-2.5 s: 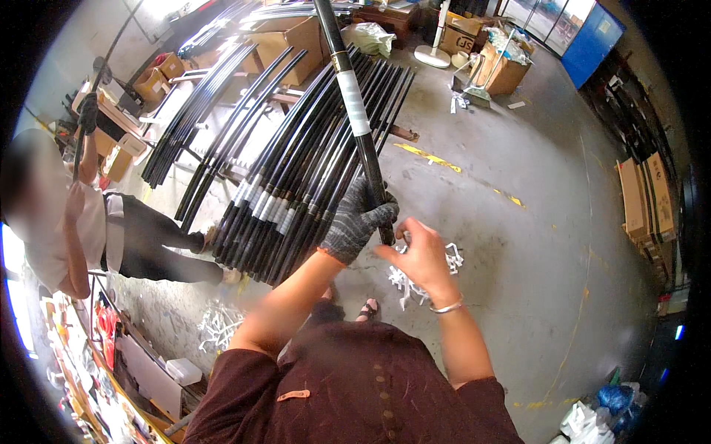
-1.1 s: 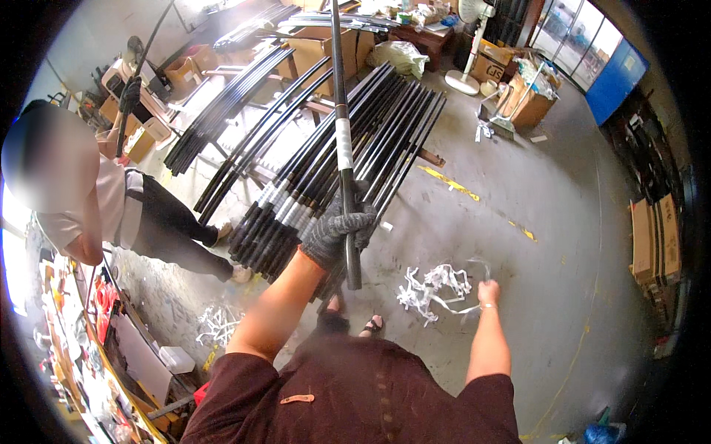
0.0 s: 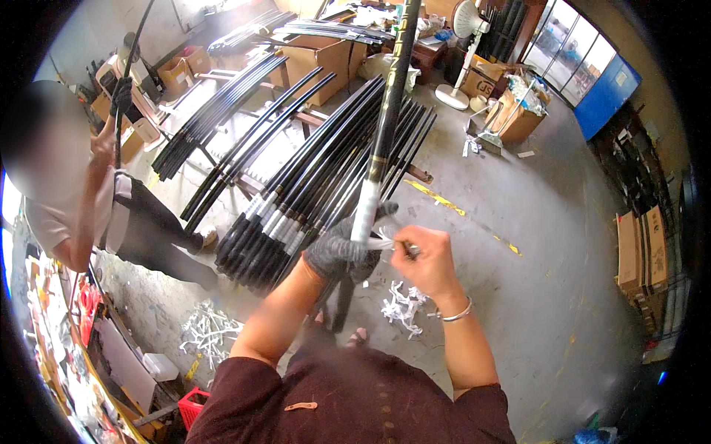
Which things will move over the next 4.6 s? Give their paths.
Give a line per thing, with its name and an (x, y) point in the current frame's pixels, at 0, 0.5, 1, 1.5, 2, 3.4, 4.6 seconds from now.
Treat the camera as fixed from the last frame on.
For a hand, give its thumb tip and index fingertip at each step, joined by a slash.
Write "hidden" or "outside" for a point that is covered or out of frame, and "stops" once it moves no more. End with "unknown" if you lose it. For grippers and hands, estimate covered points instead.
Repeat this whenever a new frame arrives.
black fishing rod section: (384, 139) (368, 143) (292, 179) (313, 178) (330, 180) hidden hidden
black fishing rod section: hidden hidden hidden hidden hidden (317, 192) (448, 147)
bunch of white tape strips: (370, 222) (361, 230) (424, 295) (478, 370) (445, 405) (435, 362) (391, 320)
left hand: (374, 252)/(391, 208) (358, 253)/(380, 218) (282, 277)/(306, 251) (295, 241)/(288, 225) (318, 227)/(317, 212) (276, 286)/(268, 271) (429, 264)/(439, 228)
right hand: (388, 250)/(392, 248) (377, 239)/(385, 243) (507, 298)/(507, 299) (478, 392)/(483, 392) (485, 414)/(488, 415) (451, 362)/(456, 372) (392, 309)/(402, 299)

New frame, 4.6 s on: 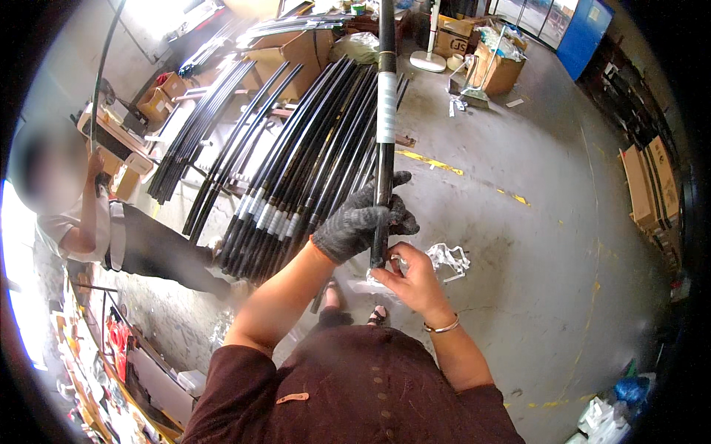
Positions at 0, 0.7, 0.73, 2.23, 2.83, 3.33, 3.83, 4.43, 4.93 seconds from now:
black fishing rod section: (387, 94) (358, 96) (357, 96) (311, 122) (355, 111) (370, 106) (400, 112) (246, 177) (311, 167)
bunch of white tape strips: (375, 284) (383, 257) (382, 257) (453, 268) (387, 272) (377, 276) (393, 268) (527, 305) (482, 378)
left hand: (390, 215)/(404, 179) (401, 207)/(387, 177) (402, 208)/(388, 175) (346, 226)/(355, 189) (356, 220)/(350, 188) (369, 222)/(365, 194) (386, 239)/(395, 199) (249, 253)/(266, 231) (309, 220)/(298, 207)
right hand: (374, 272)/(384, 261) (397, 251)/(399, 248) (397, 249)/(400, 247) (469, 253)/(473, 251) (359, 210)/(360, 203) (361, 218)/(368, 220) (382, 224)/(393, 221) (554, 305)/(555, 306) (502, 386)/(510, 384)

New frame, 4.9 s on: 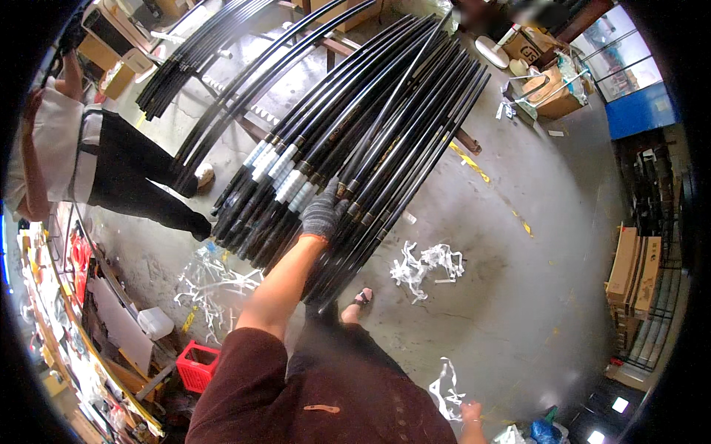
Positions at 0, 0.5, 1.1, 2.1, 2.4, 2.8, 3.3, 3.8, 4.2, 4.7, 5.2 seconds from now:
black fishing rod section: hidden hidden (347, 169) (433, 137) (530, 174) (541, 186) (539, 182) (535, 173) (514, 165) (438, 150) (506, 199)
bunch of white tape strips: (447, 394) (438, 398) (441, 366) (455, 311) (467, 325) (435, 362) (446, 357) (446, 348) (441, 317) (464, 291) (473, 299)
left hand: (345, 205)/(333, 182) (329, 209)/(328, 194) (274, 266)/(276, 265) (348, 307)/(378, 266) (487, 306)/(486, 265) (503, 301)/(492, 265) (506, 299)/(504, 267) (503, 296)/(497, 256) (467, 312)/(473, 274) (455, 316)/(467, 276) (433, 329)/(442, 283)
right hand: (462, 408)/(468, 407) (453, 401)/(455, 402) (462, 371)/(464, 372) (479, 307)/(484, 300) (489, 315)/(485, 317) (450, 347)/(461, 331) (470, 332)/(476, 322) (462, 337)/(473, 323) (460, 286)/(463, 292) (491, 263)/(494, 269) (496, 292)/(497, 298)

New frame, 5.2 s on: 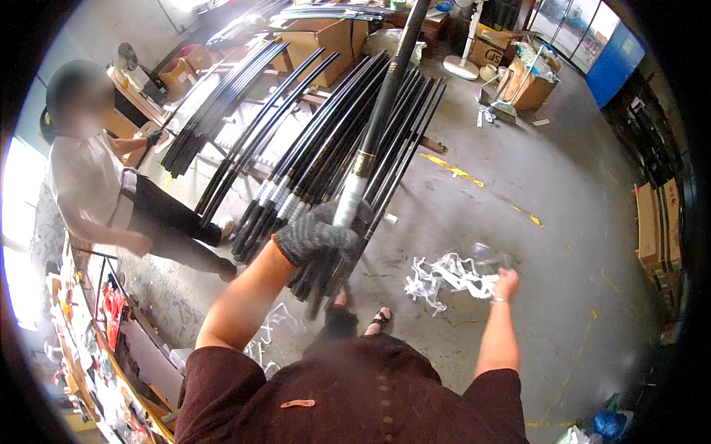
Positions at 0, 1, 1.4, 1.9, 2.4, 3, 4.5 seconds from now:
black fishing rod section: (373, 135) (444, 137) (468, 142) (437, 135) (328, 157) (335, 167) hidden
bunch of white tape strips: (475, 282) (394, 289) (408, 284) (415, 281) (520, 304) (486, 386) (439, 306)
left hand: (355, 240)/(364, 214) (393, 259)/(393, 221) (411, 246)/(408, 212) (411, 257)/(422, 216) (295, 271)/(319, 240) (324, 216)/(314, 201) (305, 240)/(321, 238)
right hand: (497, 269)/(500, 274) (403, 246)/(407, 238) (413, 239)/(417, 238) (424, 248)/(430, 237) (545, 303)/(547, 303) (507, 381)/(509, 383) (452, 294)/(448, 278)

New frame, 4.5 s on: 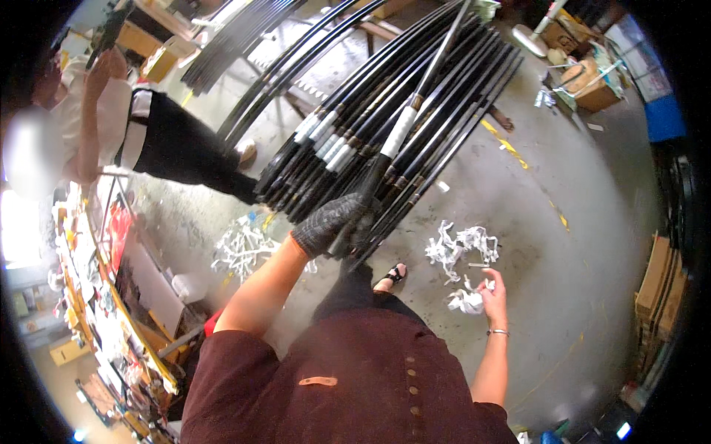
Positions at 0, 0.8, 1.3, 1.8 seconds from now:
black fishing rod section: (411, 111) (511, 111) (503, 91) (507, 84)
bunch of white tape strips: (469, 299) (454, 317) (472, 301) (460, 297)
left hand: (361, 209)/(377, 206) (504, 247)/(507, 210) (504, 235)/(502, 206) (497, 225)/(488, 194)
right hand: (484, 291)/(486, 273) (458, 292)/(477, 284) (486, 281)/(491, 283) (466, 273)/(477, 269)

